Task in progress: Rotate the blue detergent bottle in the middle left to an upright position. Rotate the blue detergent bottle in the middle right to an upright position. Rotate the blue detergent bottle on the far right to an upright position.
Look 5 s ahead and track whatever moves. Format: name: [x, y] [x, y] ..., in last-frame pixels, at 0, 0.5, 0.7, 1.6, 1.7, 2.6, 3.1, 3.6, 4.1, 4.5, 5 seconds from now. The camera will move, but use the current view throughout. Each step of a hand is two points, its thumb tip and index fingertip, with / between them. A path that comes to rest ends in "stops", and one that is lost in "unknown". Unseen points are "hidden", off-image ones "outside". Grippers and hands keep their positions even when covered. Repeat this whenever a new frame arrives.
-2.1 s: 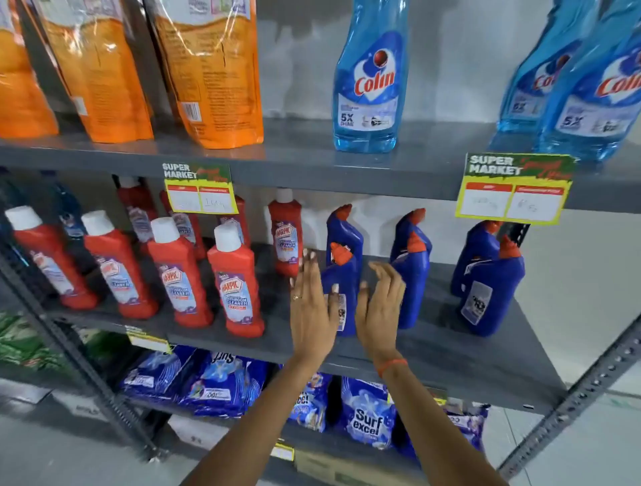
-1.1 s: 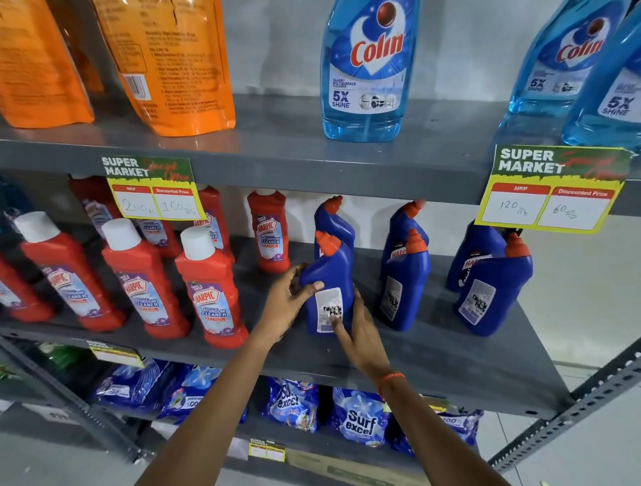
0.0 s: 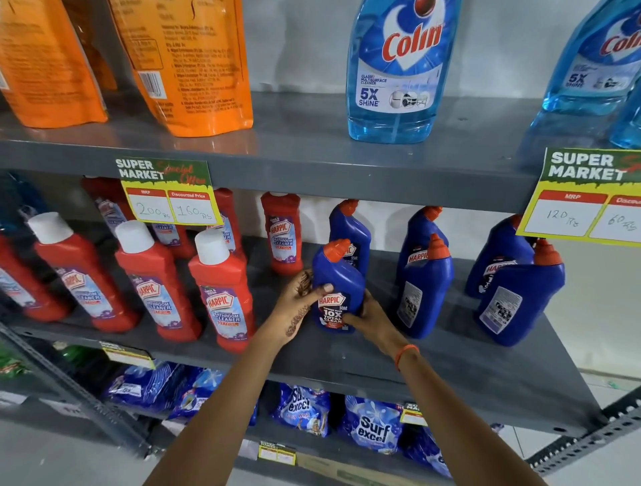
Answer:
blue Harpic bottle with orange cap: [424, 289] [424, 289] [426, 286] [433, 281] [445, 287] [433, 291] stops
blue Harpic bottle with orange cap: [519, 295] [519, 295] [519, 295] [519, 295] [519, 295] [519, 295] [522, 291] [530, 282] [544, 302] [528, 295] [528, 298]
left hand: [334, 289]/[330, 271] [372, 291]/[323, 242] [424, 299]/[406, 249] [463, 270]/[429, 275] [462, 271]/[437, 278] [461, 285]/[411, 253] [518, 303]/[503, 264] [556, 280]/[507, 269] [542, 279]/[548, 273] [530, 287]/[517, 274] [530, 293]/[516, 281]
right hand: [342, 322]/[345, 289] [398, 312]/[410, 286] [407, 320]/[447, 302] [420, 342]/[453, 292] [432, 341]/[449, 297] [465, 314]/[467, 287] [501, 317]/[518, 314] [502, 327]/[550, 294] [538, 327]/[553, 298] [543, 319]/[545, 294] [548, 323]/[545, 293]

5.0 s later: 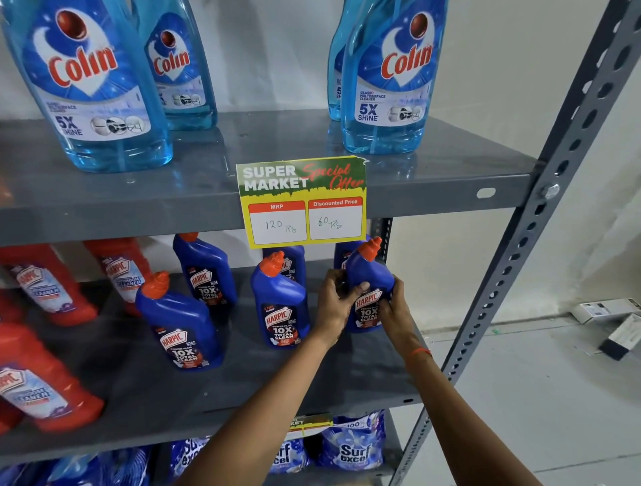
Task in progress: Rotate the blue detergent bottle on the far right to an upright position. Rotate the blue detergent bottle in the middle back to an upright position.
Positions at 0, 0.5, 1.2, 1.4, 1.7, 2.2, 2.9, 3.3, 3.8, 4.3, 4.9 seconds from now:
blue Harpic bottle with orange cap: [279, 303] [279, 303] [279, 303] [279, 303] [279, 303] [279, 303] [283, 315] [287, 341] [289, 341] [283, 346] [283, 346]
blue Harpic bottle with orange cap: [368, 288] [362, 290] [383, 328] [383, 329] [385, 328] [383, 333] stops
left hand: [365, 283]/[353, 275] [357, 320]/[348, 304] [372, 368]/[360, 343] [374, 369]/[363, 342] [374, 371]/[362, 342] [277, 353]/[271, 332] [271, 345]/[266, 335] [273, 378]/[268, 363] [274, 381]/[268, 366] [251, 370]/[242, 343] [168, 346]/[179, 340]
right hand: [387, 306]/[383, 279] [379, 322]/[374, 305] [402, 365]/[398, 348] [400, 361]/[397, 347] [393, 357]/[397, 344] [298, 355]/[303, 312] [301, 333]/[303, 330] [312, 362]/[307, 358] [315, 364]/[311, 362] [305, 343]/[313, 325] [203, 355]/[217, 336]

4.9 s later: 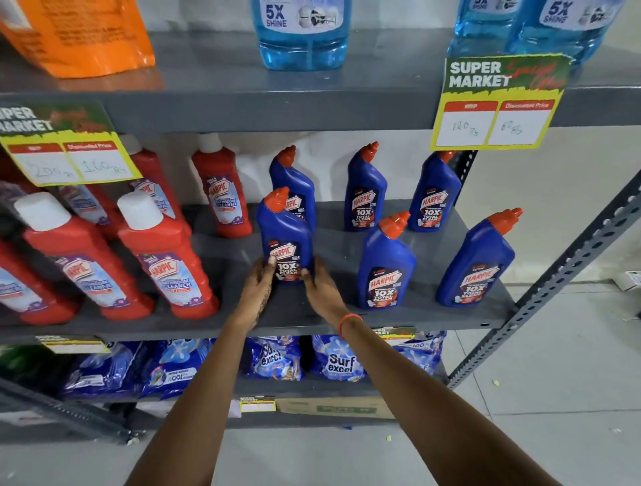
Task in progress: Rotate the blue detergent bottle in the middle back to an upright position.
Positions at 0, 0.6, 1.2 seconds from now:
blue Harpic bottle with orange cap: [285, 238] [286, 264] [286, 264]
left hand: [275, 259]/[279, 256] [273, 285]/[275, 286] [282, 302]/[263, 291]
right hand: [305, 269]/[311, 256] [306, 294]/[310, 283] [304, 310]/[313, 290]

